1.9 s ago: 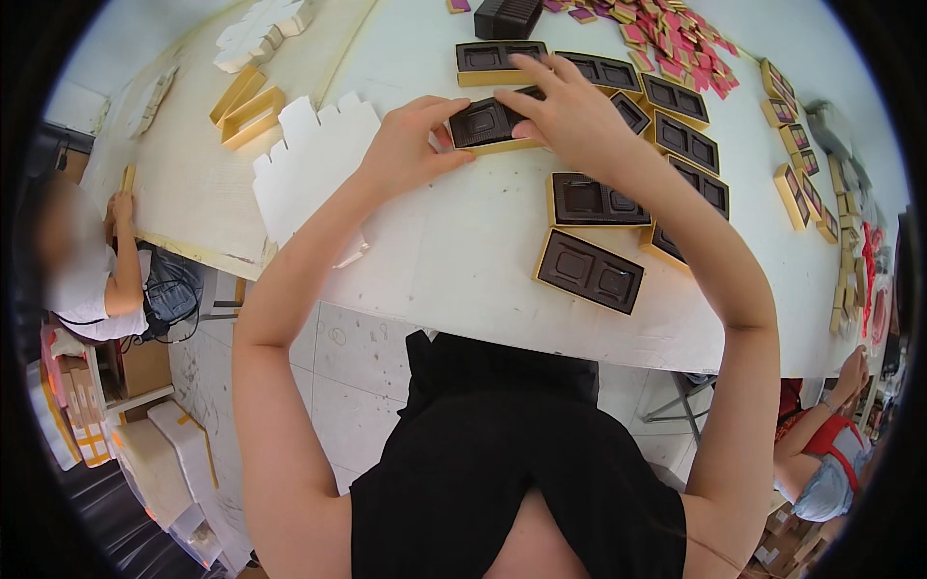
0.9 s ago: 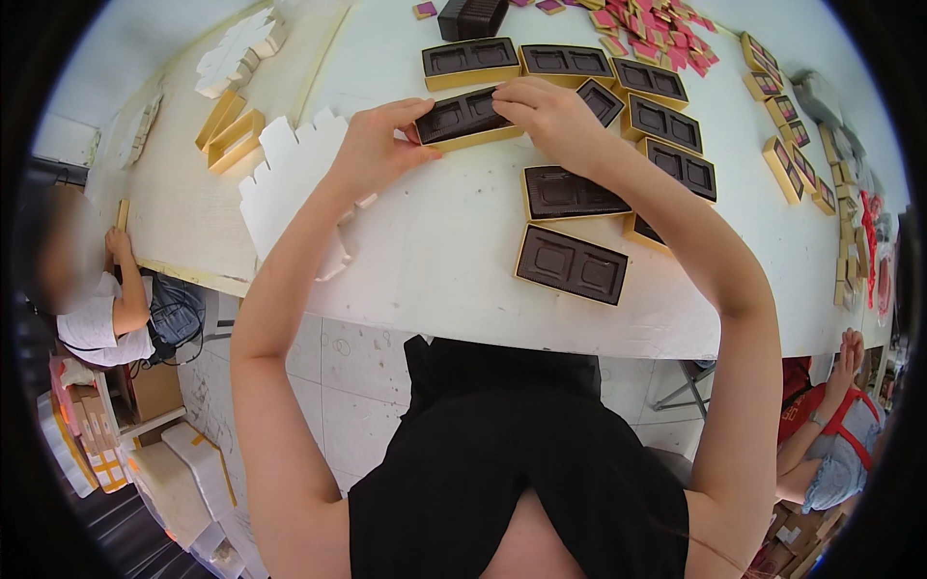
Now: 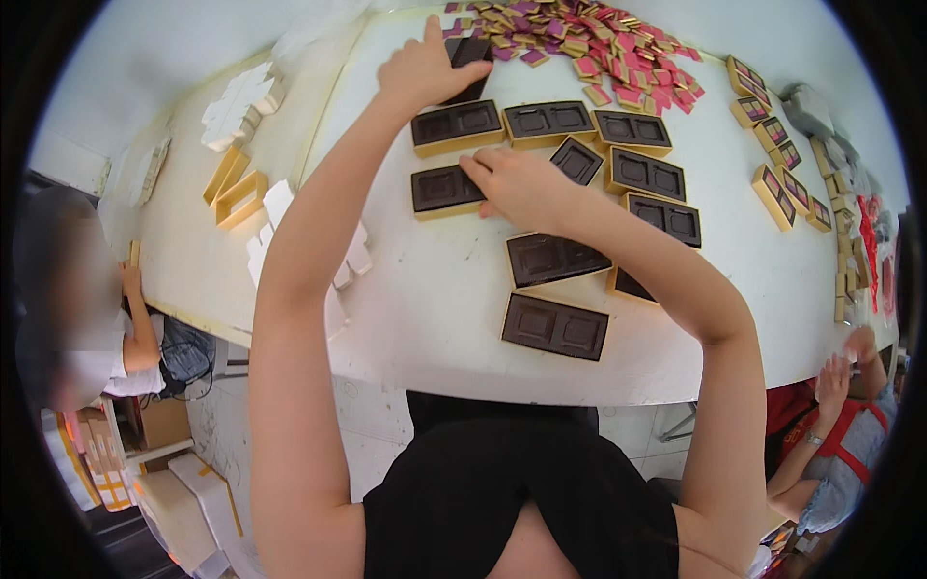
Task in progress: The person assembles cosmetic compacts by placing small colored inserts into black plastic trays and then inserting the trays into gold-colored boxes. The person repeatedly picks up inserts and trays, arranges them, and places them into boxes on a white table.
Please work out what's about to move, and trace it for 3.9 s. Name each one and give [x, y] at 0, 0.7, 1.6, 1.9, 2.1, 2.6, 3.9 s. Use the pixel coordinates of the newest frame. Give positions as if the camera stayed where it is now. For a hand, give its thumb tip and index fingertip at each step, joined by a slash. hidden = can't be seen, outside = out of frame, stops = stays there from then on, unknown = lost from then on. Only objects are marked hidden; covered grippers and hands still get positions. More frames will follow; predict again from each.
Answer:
stack of black plastic trays: [465, 67] [375, 40] [364, 50] stops
gold box with black tray: [456, 188] [507, 164] stops
gold box with black tray: [632, 132] [621, 131] [610, 133] [612, 137] [609, 136] [614, 135] [607, 137]
gold box with black tray: [645, 174] [633, 183] [623, 180] stops
pink and gold square insert: hidden [657, 107] [663, 132] [640, 174] stops
pink and gold square insert: hidden [687, 89] [687, 89] [687, 89] [687, 89] [664, 104] [620, 127]
left hand: [477, 73]/[423, 33] [380, 26]/[340, 17] [608, 200]/[622, 132] [606, 200]/[616, 129] [605, 199]/[615, 129] [607, 200]/[611, 132] [603, 154]/[582, 128]
right hand: [484, 207]/[468, 164] [653, 169]/[646, 134] [669, 154]/[666, 137] [653, 198]/[648, 180] [655, 199]/[645, 177] [667, 106]/[661, 95] [632, 174]/[627, 139]

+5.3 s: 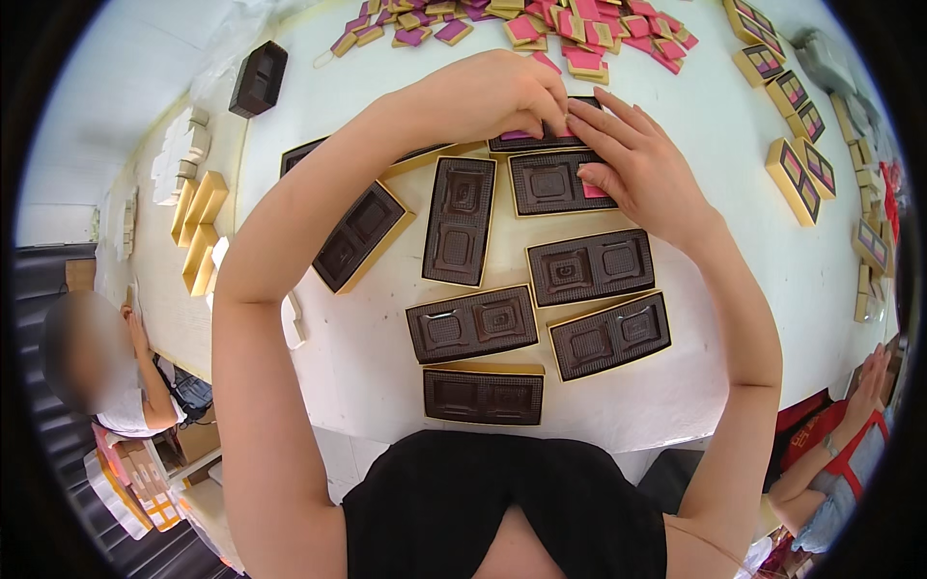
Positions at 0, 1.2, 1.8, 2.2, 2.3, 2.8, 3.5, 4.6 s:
gold box with black tray: [545, 126] [540, 123] [544, 123] [540, 124] [541, 125] [550, 118] [764, 142] [764, 142]
gold box with black tray: [566, 181] [565, 180] [565, 180] [563, 180] [564, 180] [571, 177] [751, 181] [751, 181]
gold box with black tray: [589, 266] [589, 266] [589, 266] [589, 266] [589, 266] [589, 266] [583, 265] [582, 145]
gold box with black tray: [608, 336] [608, 336] [608, 336] [608, 336] [608, 336] [608, 336] [607, 342] [608, 314]
pink and gold square insert: [594, 182] [594, 182] [594, 182] [594, 182] [594, 182] [602, 175] [766, 199] [766, 199]
pink and gold square insert: hidden [561, 121] [561, 121] [561, 121] [561, 121] [571, 115] [780, 159] [780, 159]
purple and gold square insert: [517, 132] [517, 124] [517, 124] [517, 124] [517, 124] [527, 118] [763, 121] [763, 121]
purple and gold square insert: hidden [417, 23] [512, 107] [549, 181] [561, 184] [552, 176] [753, 159] [753, 159]
purple and gold square insert: [452, 32] [452, 32] [452, 32] [452, 32] [452, 32] [452, 32] [497, 65] [586, 154]
left hand: [539, 122]/[553, 125] [416, 35]/[421, 20] [491, 115]/[485, 101] [533, 218]/[537, 169] [541, 238]/[558, 179] [454, 57]/[449, 36] [494, 60]/[517, 39] [546, 73]/[527, 56]
right hand: [580, 169]/[575, 121] [581, 168]/[576, 120] [578, 165]/[574, 121] [584, 161]/[575, 121] [585, 161]/[574, 118] [579, 199]/[560, 114] [620, 289]/[590, 224] [595, 168]/[582, 123]

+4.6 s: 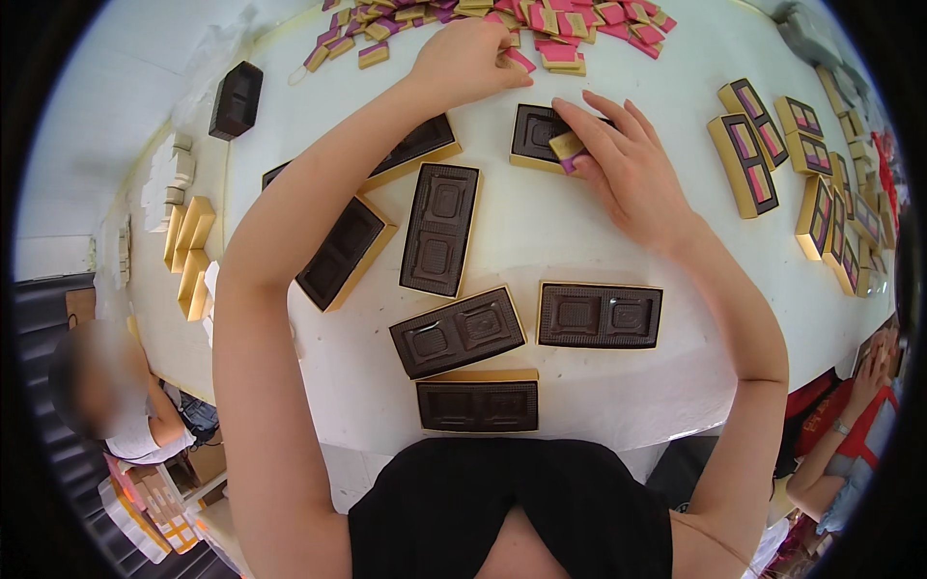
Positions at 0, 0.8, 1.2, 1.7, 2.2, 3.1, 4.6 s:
gold box with black tray: [600, 314] [600, 314] [600, 314] [600, 314] [600, 314] [600, 314] [587, 286]
purple and gold square insert: [569, 149] [538, 118] [541, 130] [541, 130] [541, 130] hidden hidden
pink and gold square insert: [517, 61] [493, 45] [593, 126] [591, 137] [582, 135] hidden hidden
pink and gold square insert: hidden hidden hidden [562, 53] [565, 57] [663, 170] [614, 261]
pink and gold square insert: hidden hidden hidden hidden [577, 66] [648, 142] [501, 323]
left hand: [523, 69]/[502, 53] [488, 63]/[508, 32] [579, 111]/[601, 91] [526, 61]/[533, 50] [568, 75]/[574, 50] [637, 154]/[637, 128] [509, 396]/[505, 301]
right hand: [579, 163]/[561, 118] [558, 172]/[544, 123] [683, 92]/[694, 64] [608, 172]/[590, 132] [610, 171]/[586, 132] [691, 188]/[687, 148] [616, 310]/[607, 264]

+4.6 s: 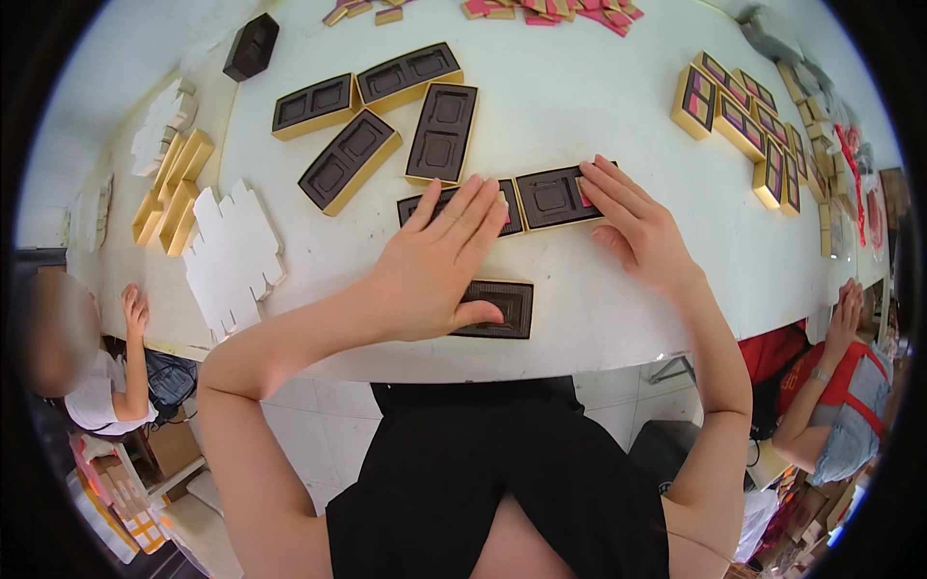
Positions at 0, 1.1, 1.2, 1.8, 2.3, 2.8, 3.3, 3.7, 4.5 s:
gold box with black tray: [569, 195] [570, 146] [570, 146] [574, 144] [643, 91] [654, 61] stops
gold box with black tray: [459, 211] [458, 160] [457, 160] [461, 162] [467, 166] [467, 166] [467, 166] [464, 166] [659, 102]
gold box with black tray: [478, 310] [478, 310] [478, 310] [478, 310] [478, 310] [478, 310] [478, 310] [478, 310] [508, 136]
gold box with black tray: [442, 133] [442, 133] [442, 133] [442, 133] [442, 133] [442, 133] [442, 133] [442, 133] [441, 80]
pink and gold square insert: [589, 191] [679, 110] [679, 110] [679, 110] [679, 110] [679, 110] [679, 110] [679, 110] hidden
pink and gold square insert: [498, 207] [488, 159] stops
purple and gold square insert: hidden [528, 68] [545, 109] [536, 153] [571, 128] [602, 106] [630, 88] [630, 88] hidden
purple and gold square insert: hidden hidden hidden hidden hidden outside [425, 155] [434, 176] hidden
left hand: [499, 306]/[496, 207] [506, 235]/[531, 189] [506, 233]/[530, 188] [497, 235]/[516, 183] [489, 272]/[497, 200] [485, 276]/[476, 207] [482, 262]/[477, 201] [486, 261]/[477, 204] [522, 165]/[498, 79]
right hand: [594, 230]/[585, 182] [544, 58]/[531, 52] [561, 98]/[548, 92] [569, 188]/[550, 144] [624, 54]/[621, 30] outside [442, 132]/[438, 129] [469, 193]/[445, 161] [625, 54]/[620, 37]

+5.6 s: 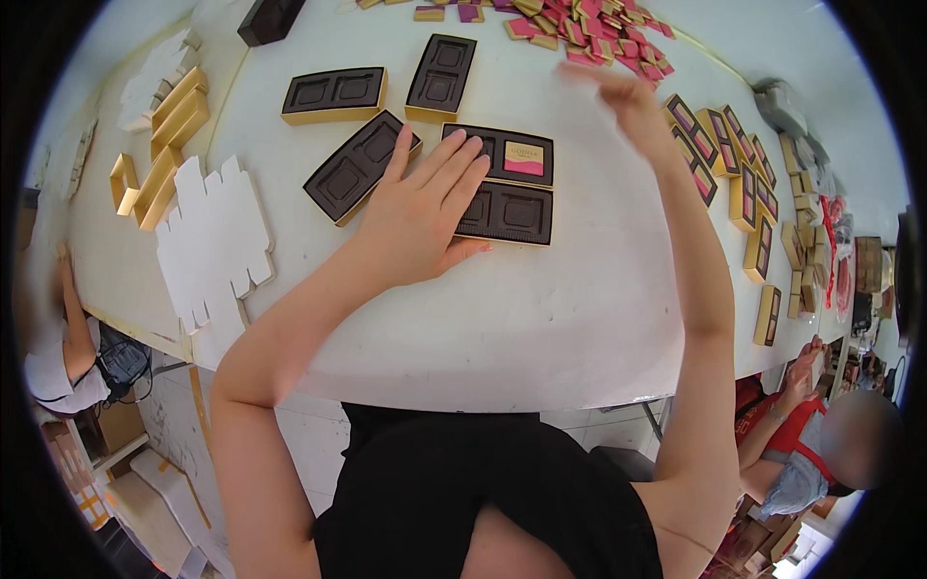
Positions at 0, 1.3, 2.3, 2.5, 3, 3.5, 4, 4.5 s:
purple and gold square insert: hidden outside [509, 191] [507, 193] [485, 180] [494, 138] [477, 138] [483, 145]
right hand: [605, 106]/[568, 85] [510, 37]/[499, 22] [521, 122]/[497, 106] [539, 198]/[512, 175] [508, 154]/[507, 145] [528, 132]/[517, 107] [517, 143]/[486, 132] [514, 150]/[473, 132]

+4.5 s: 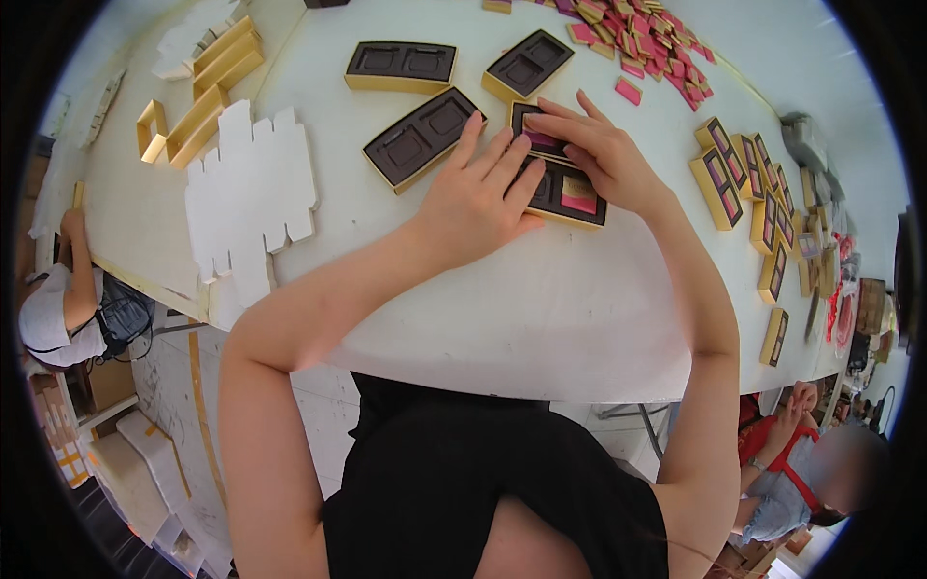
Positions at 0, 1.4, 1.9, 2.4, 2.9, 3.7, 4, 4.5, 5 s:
gold box with black tray: [422, 138] [429, 142] [431, 145] [405, 138] [479, 208] [526, 164] stops
gold box with black tray: [400, 65] [400, 65] [400, 65] [409, 62] [467, 149] [517, 113] stops
gold box with black tray: [527, 65] [527, 65] [527, 65] [527, 65] [490, 47] [520, 69] stops
gold box with black tray: [555, 191] [555, 191] [570, 192] [709, 206] [719, 204] stops
gold box with black tray: [558, 135] [558, 135] [567, 134] [723, 181] [723, 181] [723, 181] [723, 181] [723, 181] hidden
pink and gold square insert: [585, 141] [585, 141] [597, 138] [684, 172] [731, 198] [731, 198] [731, 198] [731, 198] hidden
purple and gold square insert: [540, 136] [544, 125] [543, 126] [647, 146] [719, 169] [719, 169] [719, 169] [719, 169] hidden
purple and gold square insert: hidden [546, 191] [551, 197] [705, 197] [714, 187] stops
pink and gold square insert: [627, 90] [627, 90] [627, 90] [627, 90] [627, 90] [569, 53] [560, 49] [539, 71] [543, 69]
left hand: [532, 225]/[535, 167] [532, 217]/[533, 146] [532, 212]/[536, 138] [413, 171]/[436, 72] [483, 247]/[507, 148] [532, 194]/[521, 80] [545, 197]/[518, 81] [556, 188]/[525, 84] [557, 194]/[530, 87]
right hand: [567, 145]/[533, 121] [552, 187]/[563, 168] [532, 213]/[546, 144] [676, 209]/[697, 170] [514, 73]/[505, 52] [582, 43]/[567, 34] [562, 39]/[557, 34] [552, 108]/[547, 76] [562, 2]/outside

